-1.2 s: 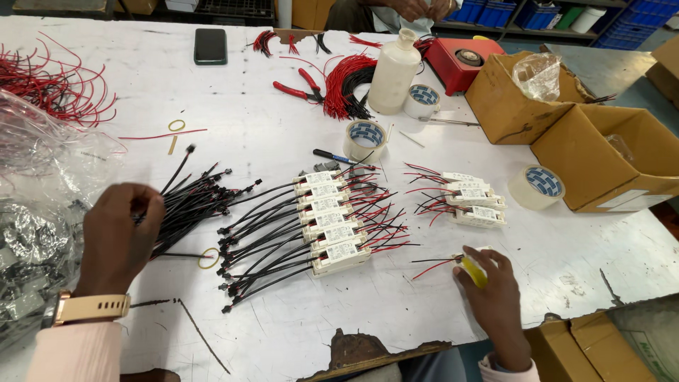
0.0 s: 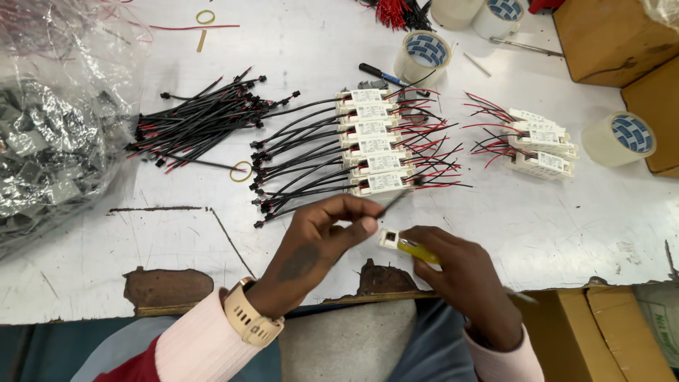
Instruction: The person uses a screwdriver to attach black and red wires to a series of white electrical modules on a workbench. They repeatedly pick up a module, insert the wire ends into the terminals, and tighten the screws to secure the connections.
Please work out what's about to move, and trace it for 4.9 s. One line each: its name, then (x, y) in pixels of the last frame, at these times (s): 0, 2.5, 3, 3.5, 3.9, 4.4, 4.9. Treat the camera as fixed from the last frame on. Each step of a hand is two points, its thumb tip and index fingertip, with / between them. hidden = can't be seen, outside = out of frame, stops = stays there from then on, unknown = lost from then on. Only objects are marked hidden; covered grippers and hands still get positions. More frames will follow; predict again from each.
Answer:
yellow-handled screwdriver: (451, 266) (371, 255) (452, 220) (448, 235) (431, 231) (424, 229) (417, 226)
white module with red and black leads: (395, 241) hidden (355, 234) (369, 250) stops
black cable with connector: (386, 208) hidden (277, 253) (264, 259) (269, 260) stops
right hand: (415, 264)/(405, 230) (379, 267)/(371, 244) (473, 219)/(437, 225) (525, 225)/(446, 257) (477, 200)/(436, 243) (469, 199)/(433, 241) (462, 193)/(427, 239)

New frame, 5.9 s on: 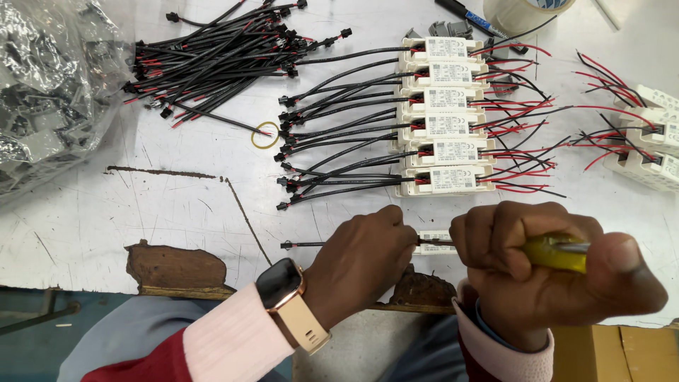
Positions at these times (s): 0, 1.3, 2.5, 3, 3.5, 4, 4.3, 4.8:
yellow-handled screwdriver: (530, 250) (540, 301) (562, 261) (589, 255) (597, 264) (601, 257) (597, 258) (589, 262)
white module with red and black leads: (436, 242) (461, 244) (470, 55) stops
black cable with connector: (321, 244) hidden (365, 58) stops
bunch of white modules: (658, 138) (658, 138) outside (660, 170) (662, 180) outside (545, 299) (408, 237)
left hand: (406, 250)/(398, 253) (437, 262)/(444, 235) (664, 200)/outside (635, 205)/outside (646, 218)/(671, 165) outside (552, 362)/(546, 261) (405, 276)/(401, 211)
right hand: (631, 236)/(527, 278) (530, 287)/(527, 314) (502, 268)/(530, 252) (508, 264)/(521, 244) (505, 261)/(523, 233) (504, 250)/(518, 225) (520, 249)/(540, 228) (412, 274)/(426, 249)

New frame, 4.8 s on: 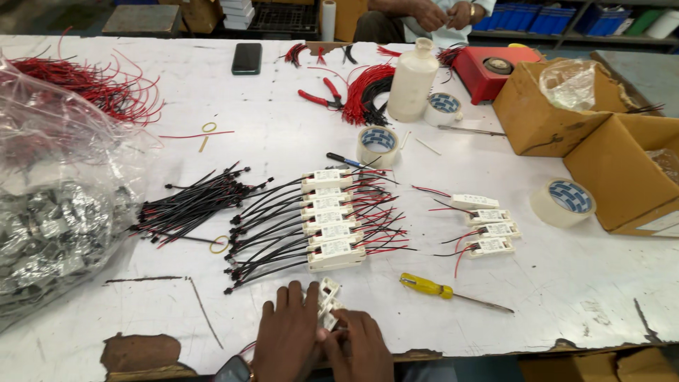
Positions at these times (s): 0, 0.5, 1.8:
left hand: (326, 339)/(313, 283) (330, 334)/(306, 275) (347, 370)/(334, 294)
right hand: (326, 331)/(337, 311) (328, 307)/(338, 286) (359, 311)/(356, 298)

